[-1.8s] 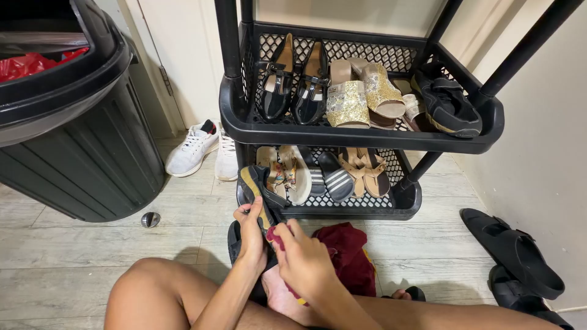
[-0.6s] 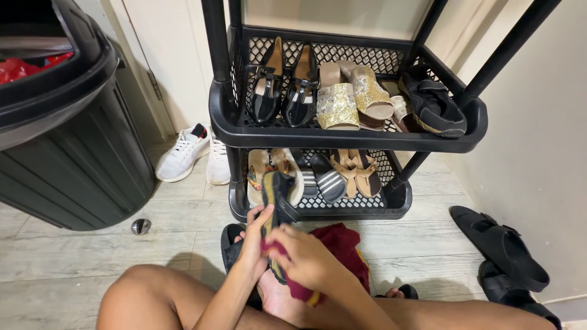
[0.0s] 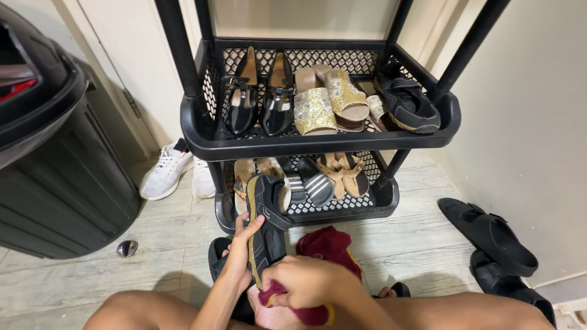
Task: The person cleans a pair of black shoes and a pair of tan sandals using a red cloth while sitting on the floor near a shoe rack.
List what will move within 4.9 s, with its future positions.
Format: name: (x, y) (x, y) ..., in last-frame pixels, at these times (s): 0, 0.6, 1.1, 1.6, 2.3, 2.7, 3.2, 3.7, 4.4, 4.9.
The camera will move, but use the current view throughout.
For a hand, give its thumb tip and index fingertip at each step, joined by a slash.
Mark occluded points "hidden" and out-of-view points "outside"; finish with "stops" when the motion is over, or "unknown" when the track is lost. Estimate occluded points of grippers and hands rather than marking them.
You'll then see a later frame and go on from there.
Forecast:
black strap shoe with tan sole: (267, 229) (376, 167) (372, 106) (374, 102) (375, 93) stops
black strap shoe with tan sole: (408, 104) (408, 104) (408, 104) (413, 85) (298, 169) (291, 222) (273, 241) (271, 242) (280, 244) (287, 246)
red cloth with yellow trim: (323, 257) (479, 230) (429, 184) (420, 175) (352, 222) (316, 227) (335, 234) (342, 241) (348, 238) (352, 239)
left hand: (259, 219)/(253, 211) (365, 142)/(355, 131) (353, 74)/(346, 87) (362, 72)/(333, 42) (281, 175)/(283, 162) (281, 235)/(272, 210) (272, 234)/(265, 217) (271, 234)/(263, 219) (290, 244)/(274, 219) (296, 241)/(283, 220)
right hand: (275, 306)/(270, 290) (522, 180)/(493, 173) (410, 139)/(420, 110) (416, 109)/(428, 102) (343, 247)/(333, 239) (330, 166)/(316, 182) (267, 218)/(262, 203) (275, 210)/(273, 200) (298, 195)/(300, 192) (303, 191)/(307, 186)

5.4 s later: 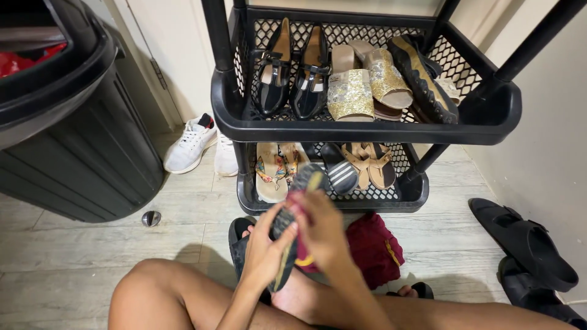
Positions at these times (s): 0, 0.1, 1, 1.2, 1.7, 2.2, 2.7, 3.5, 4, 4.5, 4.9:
black strap shoe with tan sole: (290, 229) (285, 223) (265, 195) (267, 202) (267, 198) (257, 203) (251, 204) (255, 205) (241, 205) (301, 234) (256, 214)
red cloth with yellow trim: (363, 249) (361, 256) (350, 256) (354, 257) (353, 255) (350, 259) (351, 260) (351, 260) (344, 259) (333, 246) (349, 259)
left hand: (297, 225)/(283, 202) (288, 222)/(276, 202) (269, 207)/(260, 194) (272, 206)/(277, 198) (268, 211)/(278, 207) (255, 207)/(274, 208) (246, 206)/(261, 202) (244, 211)/(273, 199) (221, 207)/(244, 192) (292, 228)/(305, 216) (252, 213)/(264, 207)
right hand: (303, 205)/(302, 196) (290, 216)/(289, 205) (279, 229)/(276, 212) (285, 228)/(280, 210) (279, 231)/(271, 218) (273, 247)/(264, 232) (270, 253)/(260, 242) (267, 256)/(255, 244) (269, 237)/(273, 225) (317, 197)/(319, 195) (266, 241)/(268, 227)

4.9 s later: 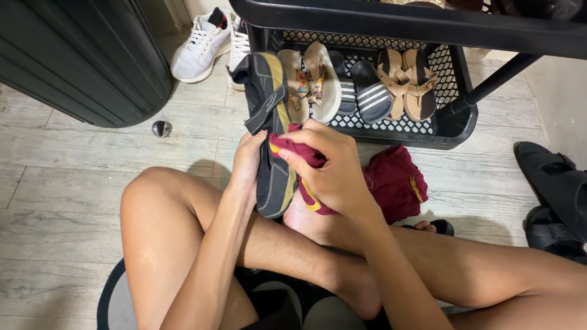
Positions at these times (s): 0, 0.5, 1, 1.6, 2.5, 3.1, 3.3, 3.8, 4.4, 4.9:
black strap shoe with tan sole: (271, 133) (326, 182) (296, 157) (317, 173) (252, 113) (265, 121) (304, 131) (253, 123) (240, 108) (266, 116)
red cloth with yellow trim: (381, 183) (382, 171) (398, 177) (369, 179) (373, 181) (378, 184) (383, 180) (380, 182) (379, 182) (382, 186)
left hand: (266, 131)/(280, 125) (325, 175)/(336, 166) (294, 151)/(294, 148) (316, 164)/(325, 158) (229, 112)/(269, 96) (244, 122)/(274, 113) (290, 134)/(300, 125) (238, 119)/(252, 119) (237, 106)/(226, 103) (271, 119)/(259, 109)
right hand: (282, 157)/(285, 142) (381, 100)/(386, 100) (319, 117)/(329, 115) (365, 105)/(370, 110) (306, 129)/(299, 125) (281, 157)/(282, 142) (296, 142)/(300, 125) (271, 181)/(268, 167) (275, 172)/(279, 160) (281, 173)/(281, 159)

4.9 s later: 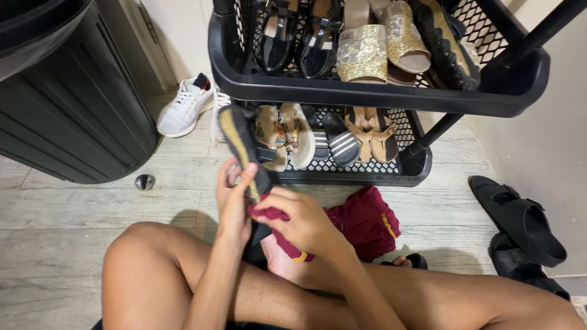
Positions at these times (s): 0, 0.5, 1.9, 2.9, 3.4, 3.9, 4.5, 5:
black strap shoe with tan sole: (246, 165) (266, 167) (239, 170) (222, 168) (259, 182) (252, 188) (283, 200) (292, 209)
red cloth with yellow trim: (350, 225) (355, 223) (343, 221) (347, 223) (356, 222) (351, 224) (368, 221) (372, 219)
left hand: (250, 168)/(239, 158) (266, 181)/(260, 172) (232, 171)/(234, 176) (202, 166)/(224, 156) (230, 175)/(258, 166) (224, 175)/(258, 164) (255, 182)/(285, 186) (271, 188)/(299, 195)
right hand: (261, 219)/(260, 206) (266, 212)/(260, 198) (249, 214)/(252, 200) (253, 208)/(257, 194) (291, 178)/(289, 176) (277, 187)/(279, 183) (313, 170)/(310, 168) (315, 164)/(317, 161)

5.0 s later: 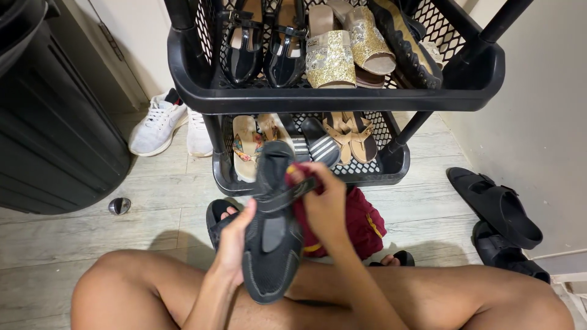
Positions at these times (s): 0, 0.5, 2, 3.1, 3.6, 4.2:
black strap shoe with tan sole: (273, 220) (249, 217) (260, 224) (186, 199) (220, 199) (210, 205)
red cloth with yellow trim: (352, 225) (340, 226) (347, 228) (316, 236) (327, 231) (322, 236)
left hand: (250, 201)/(279, 205) (223, 198)/(257, 201) (238, 199)/(267, 211) (156, 200)/(181, 183) (189, 195)/(218, 182) (178, 203)/(208, 187)
right hand: (292, 174)/(294, 170) (274, 194)/(274, 183) (293, 179)/(290, 176) (228, 221)/(233, 220) (256, 199)/(262, 196) (237, 211)/(247, 212)

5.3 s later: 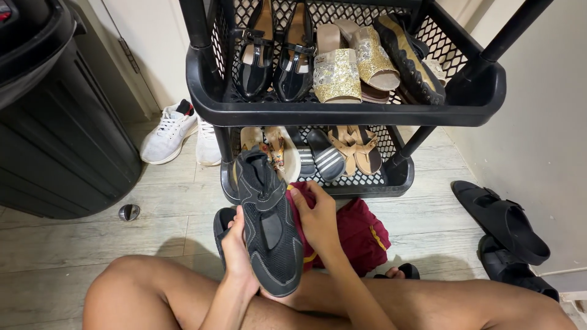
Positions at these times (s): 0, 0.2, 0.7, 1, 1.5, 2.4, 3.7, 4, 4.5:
black strap shoe with tan sole: (269, 222) (236, 208) (191, 196) (209, 200) (218, 198) (240, 206) (204, 196) (242, 194) (208, 196)
red cloth with yellow trim: (349, 237) (339, 239) (325, 236) (328, 240) (335, 239) (336, 240) (332, 242) (339, 241) (329, 243)
left hand: (239, 205)/(262, 202) (204, 199)/(239, 189) (173, 202)/(188, 195) (200, 201)/(203, 203) (212, 199)/(216, 200) (229, 204)/(233, 201) (198, 194)/(208, 198) (243, 201)/(251, 210) (179, 197)/(210, 180)
right hand: (291, 191)/(297, 193) (267, 202)/(272, 202) (226, 235)/(232, 226) (239, 231)/(244, 220) (242, 231)/(248, 222) (255, 220)/(261, 210) (234, 244)/(239, 230) (254, 220)/(262, 211) (283, 207)/(287, 215)

